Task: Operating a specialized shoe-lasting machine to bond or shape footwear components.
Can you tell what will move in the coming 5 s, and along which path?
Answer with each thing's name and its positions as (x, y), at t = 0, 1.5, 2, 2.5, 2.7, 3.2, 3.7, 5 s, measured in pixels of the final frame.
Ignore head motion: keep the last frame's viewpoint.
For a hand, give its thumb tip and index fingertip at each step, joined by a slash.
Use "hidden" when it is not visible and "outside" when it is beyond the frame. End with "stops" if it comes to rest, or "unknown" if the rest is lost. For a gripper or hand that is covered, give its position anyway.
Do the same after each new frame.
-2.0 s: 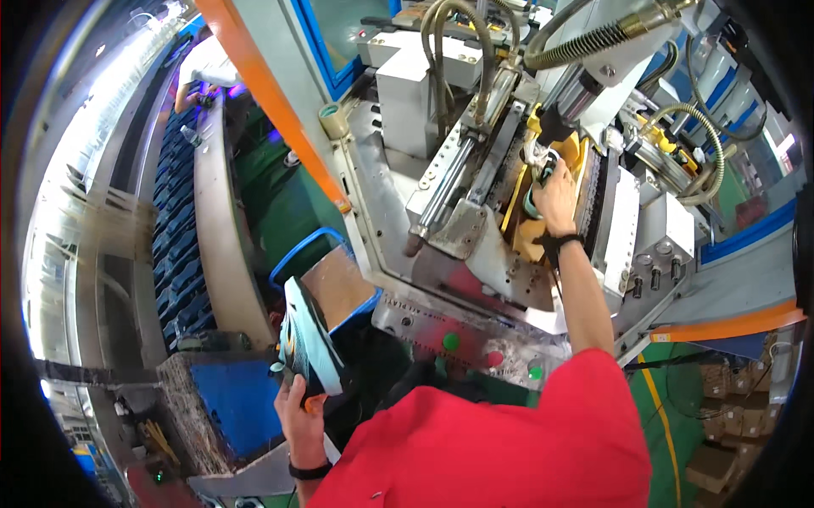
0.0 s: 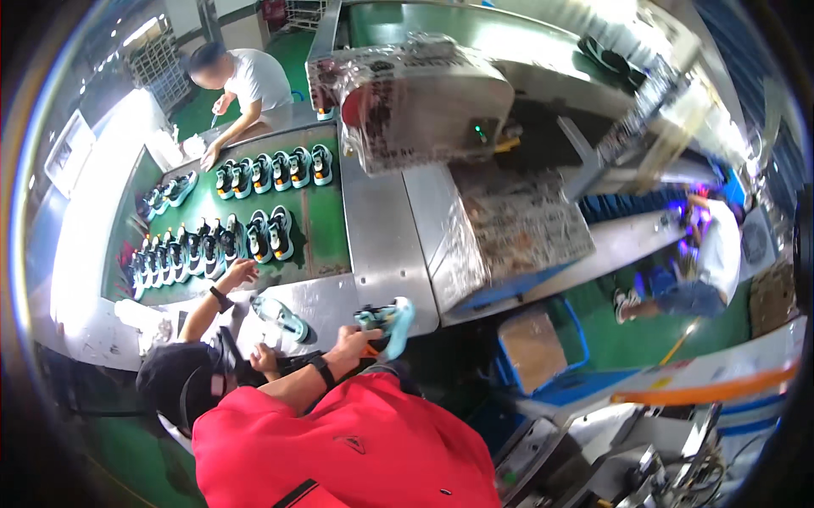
black and turquoise sneaker: (384, 325) hidden (271, 236) stops
black and turquoise sneaker: hidden (562, 39) (586, 78) (598, 462) outside outside outside outside
black and turquoise sneaker: hidden hidden hidden outside outside outside outside (462, 384)
left hand: (381, 331)/(379, 333) (253, 308)/(255, 299) (467, 244)/(467, 277) (580, 437)/(589, 452) outside/(603, 491) outside outside (440, 382)/(441, 379)
right hand: outside (568, 55)/(584, 58) (626, 148)/(636, 86) (600, 491)/(631, 488) outside outside outside (525, 453)/(531, 451)

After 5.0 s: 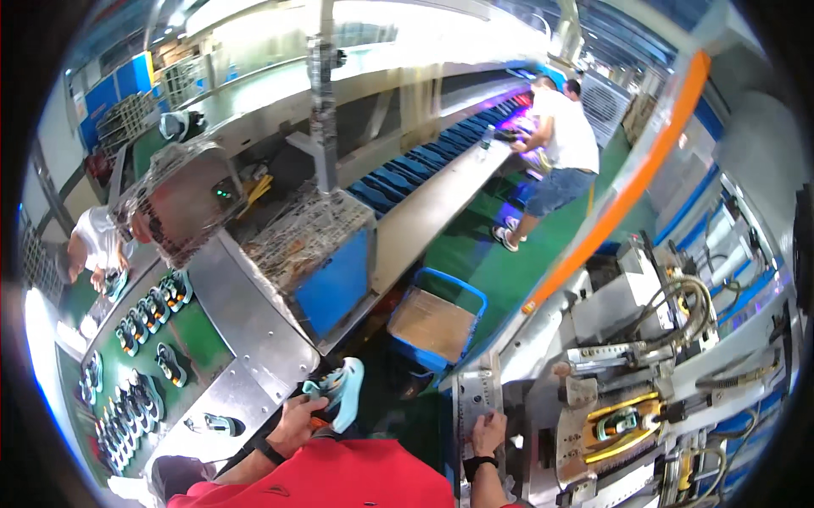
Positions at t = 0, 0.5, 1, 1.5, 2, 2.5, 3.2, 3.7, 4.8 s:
black and turquoise sneaker: (336, 391) (220, 355) (207, 354) (191, 352) stops
black and turquoise sneaker: (182, 124) (182, 124) (180, 137) (175, 119) (321, 333) (550, 454) outside (626, 455) (615, 427)
black and turquoise sneaker: hidden hidden hidden hidden hidden (634, 490) (631, 434) (614, 418) (347, 400)
left hand: (325, 400)/(327, 398) (224, 359)/(222, 361) (215, 366)/(205, 370) (220, 332)/(219, 331) (306, 311)/(352, 339) (534, 460)/(555, 424) (607, 449)/(616, 425) (562, 418)/(559, 418) (336, 408)/(339, 410)
right hand: (485, 417)/(490, 411) (375, 201)/(374, 191) (171, 146)/(189, 132) (202, 105)/(183, 88) (397, 313)/(386, 281) (527, 470)/(554, 464) outside (636, 446)/(638, 456) (485, 417)/(490, 413)

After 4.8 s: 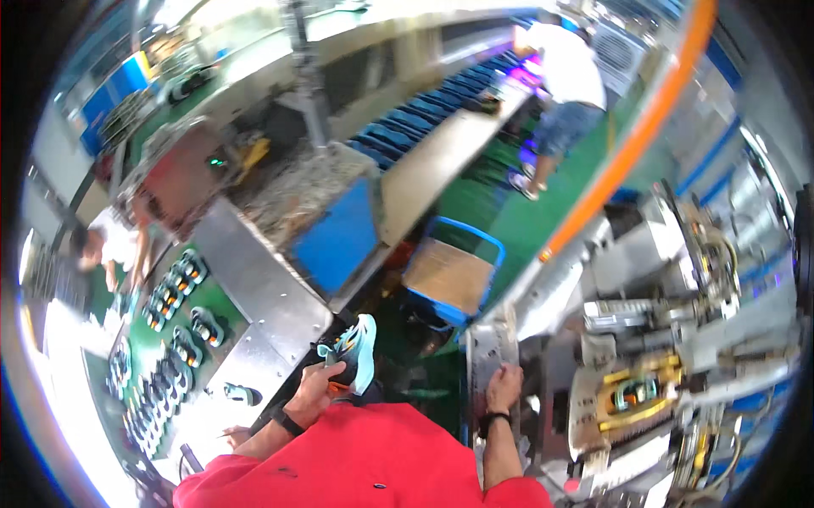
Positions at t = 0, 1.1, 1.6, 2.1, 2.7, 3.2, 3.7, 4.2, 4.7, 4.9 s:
black and turquoise sneaker: (351, 354) (220, 305) (229, 316) (218, 318) stops
black and turquoise sneaker: (188, 84) (188, 84) (193, 89) (277, 109) (558, 386) outside (651, 484) (637, 400) stops
black and turquoise sneaker: hidden hidden hidden hidden (646, 447) (648, 413) (638, 406) (559, 306) (430, 341) (393, 352)
left hand: (345, 364)/(349, 366) (242, 317)/(228, 321) (243, 324)/(230, 326) (259, 260)/(294, 262) (536, 388)/(551, 366) (624, 419)/(621, 397) (630, 407)/(625, 406) (499, 319)/(505, 308) (409, 347)/(414, 351) (376, 357)/(383, 361)
right hand: (502, 374)/(507, 369) (171, 103)/(147, 113) (171, 102)/(165, 90) (249, 32)/(273, 22) (550, 442)/(571, 405) outside (642, 498)/(647, 502) (644, 396)/(652, 405) (523, 386)/(527, 382) (505, 382)/(510, 376)

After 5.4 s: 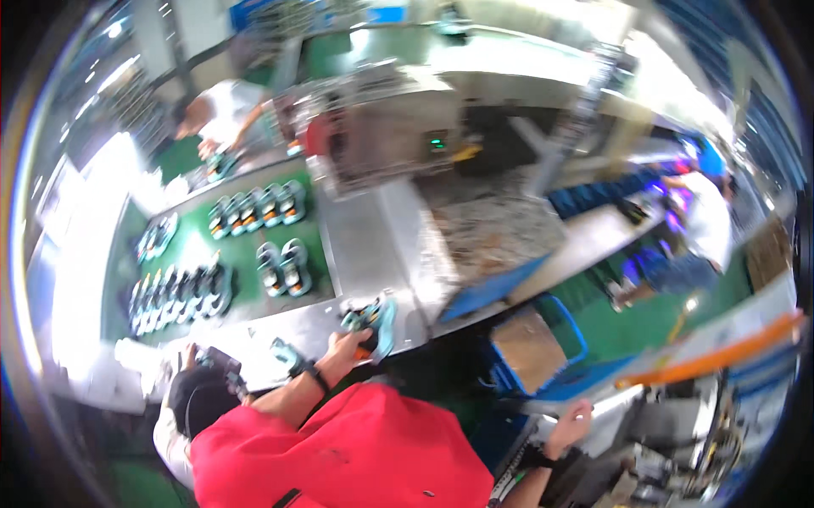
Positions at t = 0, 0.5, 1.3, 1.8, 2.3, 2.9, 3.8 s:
black and turquoise sneaker: (270, 268) (270, 268) (270, 268) (270, 268) (261, 266) (303, 194) hidden
black and turquoise sneaker: (371, 325) (319, 261) (315, 266) stops
black and turquoise sneaker: (452, 22) (452, 22) (452, 22) (452, 22) (452, 22) (452, 22) (333, 42)
left hand: (370, 332)/(371, 336) (329, 275)/(321, 276) (322, 281)/(302, 280) (310, 298)/(295, 300) (274, 282)/(258, 280) (303, 200)/(296, 204) (365, 39)/(330, 38)
right hand: (576, 405)/(581, 401) (581, 225)/(588, 228) (562, 225)/(563, 233) (559, 219)/(562, 226) (569, 218)/(574, 229) (585, 243)/(588, 254) (549, 238)/(554, 234)

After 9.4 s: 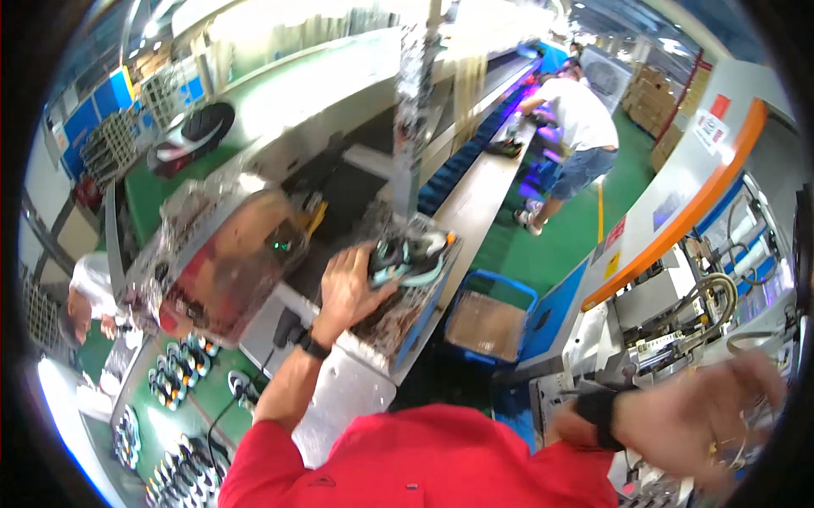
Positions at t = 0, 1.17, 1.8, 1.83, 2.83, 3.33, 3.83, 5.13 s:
black and turquoise sneaker: hidden hidden hidden hidden hidden (693, 417) (677, 408) (585, 376)
black and turquoise sneaker: (404, 258) (375, 265) (375, 265) (375, 265) (362, 264) (618, 396) (665, 495) (665, 402)
left hand: (392, 285)/(372, 244) (404, 312)/(408, 301) (393, 302)/(398, 296) (392, 302)/(397, 297) (386, 329)/(399, 315) (585, 397)/(593, 395) (662, 413)/(658, 397) (542, 393)/(536, 383)

